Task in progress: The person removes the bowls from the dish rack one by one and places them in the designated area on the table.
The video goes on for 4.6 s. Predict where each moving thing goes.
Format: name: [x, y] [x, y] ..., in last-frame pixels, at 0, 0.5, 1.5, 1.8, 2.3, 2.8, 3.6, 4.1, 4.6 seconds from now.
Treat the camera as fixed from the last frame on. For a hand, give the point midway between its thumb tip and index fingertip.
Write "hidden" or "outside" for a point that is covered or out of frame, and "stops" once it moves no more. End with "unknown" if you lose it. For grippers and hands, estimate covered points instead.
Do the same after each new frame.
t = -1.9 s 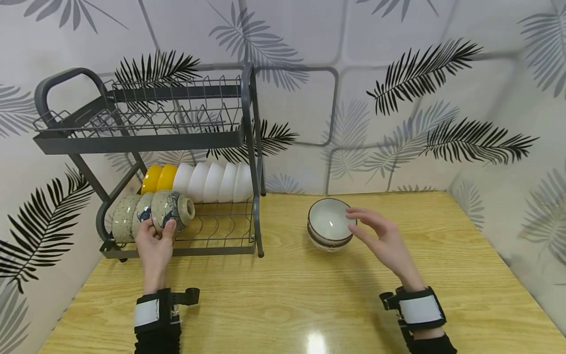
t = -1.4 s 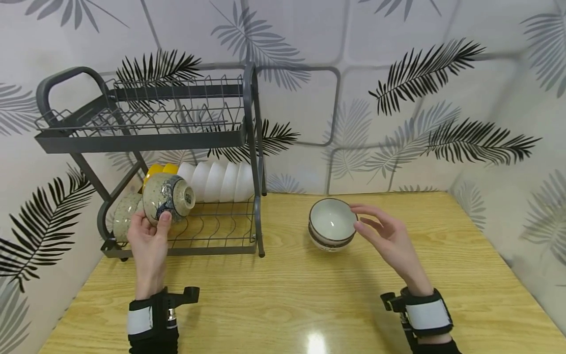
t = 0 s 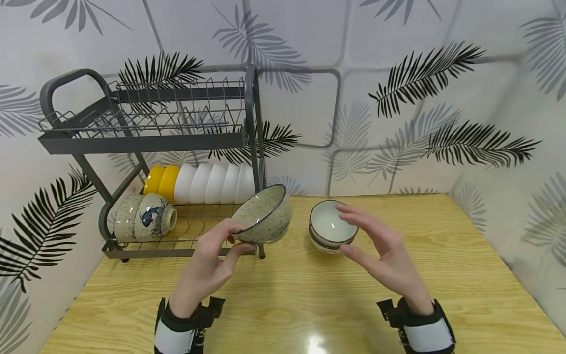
speckled beige bowl with blue pattern: [264, 215] [292, 233] [323, 251] [335, 247] [388, 219] [382, 229] [381, 235] stops
left hand: [255, 236] [284, 252] [311, 267] [315, 261] [304, 244] [302, 243] [298, 236] [279, 220] [230, 209]
right hand: [337, 229] [319, 238] [327, 227] [338, 225] [390, 202] [388, 214] [384, 212] [367, 212] [355, 216]

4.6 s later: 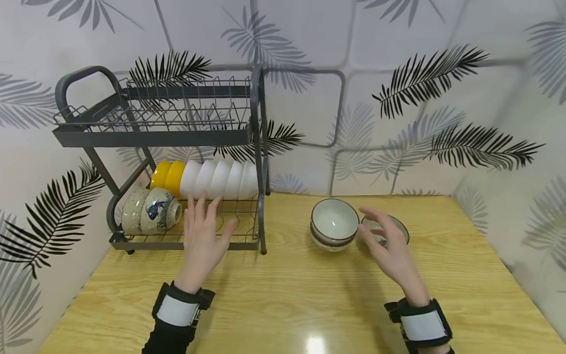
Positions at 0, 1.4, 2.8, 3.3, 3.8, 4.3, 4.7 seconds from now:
speckled beige bowl with blue pattern: [161, 211] [163, 209] [165, 208] [176, 200] [194, 200] [212, 204] [229, 208]
left hand: [234, 205] [176, 196] [170, 193] [179, 192] [193, 197] [213, 205] [233, 216]

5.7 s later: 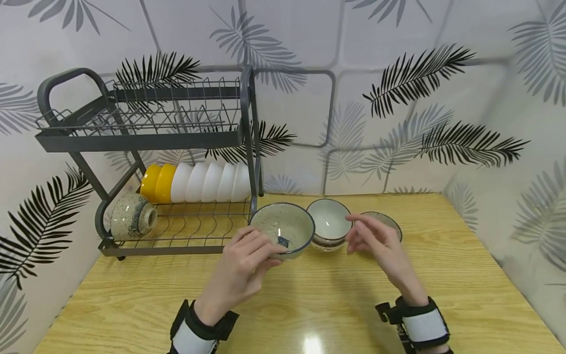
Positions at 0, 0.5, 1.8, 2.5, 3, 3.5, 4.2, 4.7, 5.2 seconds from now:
speckled beige bowl with blue pattern: [282, 230] [304, 245] [324, 264] [342, 252] [372, 230] [385, 221] [384, 223] [381, 227] [381, 227]
left hand: [285, 250] [301, 266] [315, 281] [307, 262] [301, 257] [300, 255] [298, 253] stops
right hand: [347, 218] [339, 224] [327, 252] [347, 241] [377, 227] [392, 223] [397, 221] [395, 225] [395, 226]

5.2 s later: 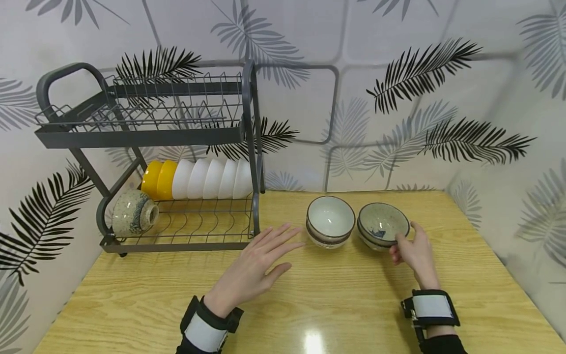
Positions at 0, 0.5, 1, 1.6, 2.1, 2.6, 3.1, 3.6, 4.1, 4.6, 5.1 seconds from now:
left hand: [297, 248] [270, 224] [230, 208] [188, 208] [163, 212] [149, 213] [138, 208] [147, 209] [145, 208] [143, 208] [151, 213]
right hand: [398, 223] [395, 214] [383, 210] [363, 213] [338, 225] [326, 231] [325, 230] [324, 231] [324, 231] [326, 230] [330, 225]

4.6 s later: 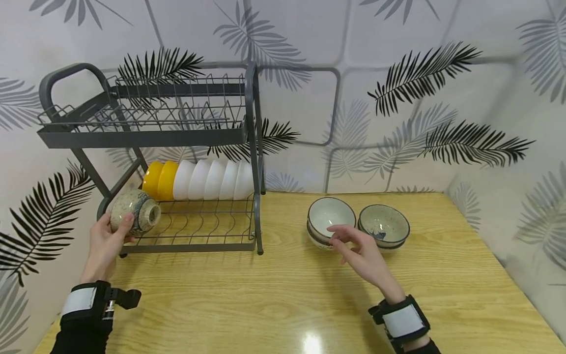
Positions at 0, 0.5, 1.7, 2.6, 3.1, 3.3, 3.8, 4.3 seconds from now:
speckled beige bowl with blue pattern: [135, 212] [144, 212] [237, 237] [280, 263] [285, 266] [287, 267] [308, 252] [339, 232]
left hand: [144, 209] [152, 213] [237, 246] [272, 275] [276, 282] [280, 282] [279, 261] [271, 259]
right hand: [327, 232] [331, 226] [306, 229] [293, 270] [297, 282] [301, 283] [315, 272] [345, 253]

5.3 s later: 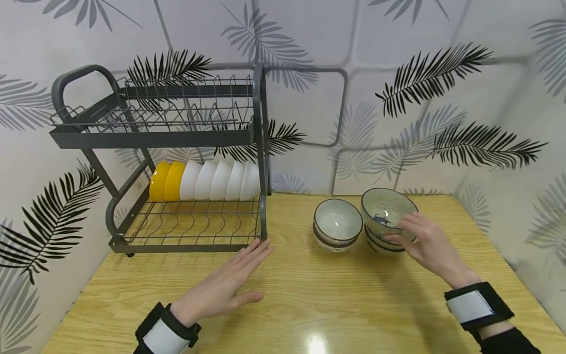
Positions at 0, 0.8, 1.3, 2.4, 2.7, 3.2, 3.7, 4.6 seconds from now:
speckled beige bowl with blue pattern: [390, 213] [396, 219] [394, 224] stops
left hand: [271, 264] [270, 264] [268, 265] [264, 263] [262, 259] [255, 251] [244, 233] [185, 192]
right hand: [384, 232] [390, 236] [387, 240] [385, 234] [384, 234] [384, 235] [374, 240] [364, 248]

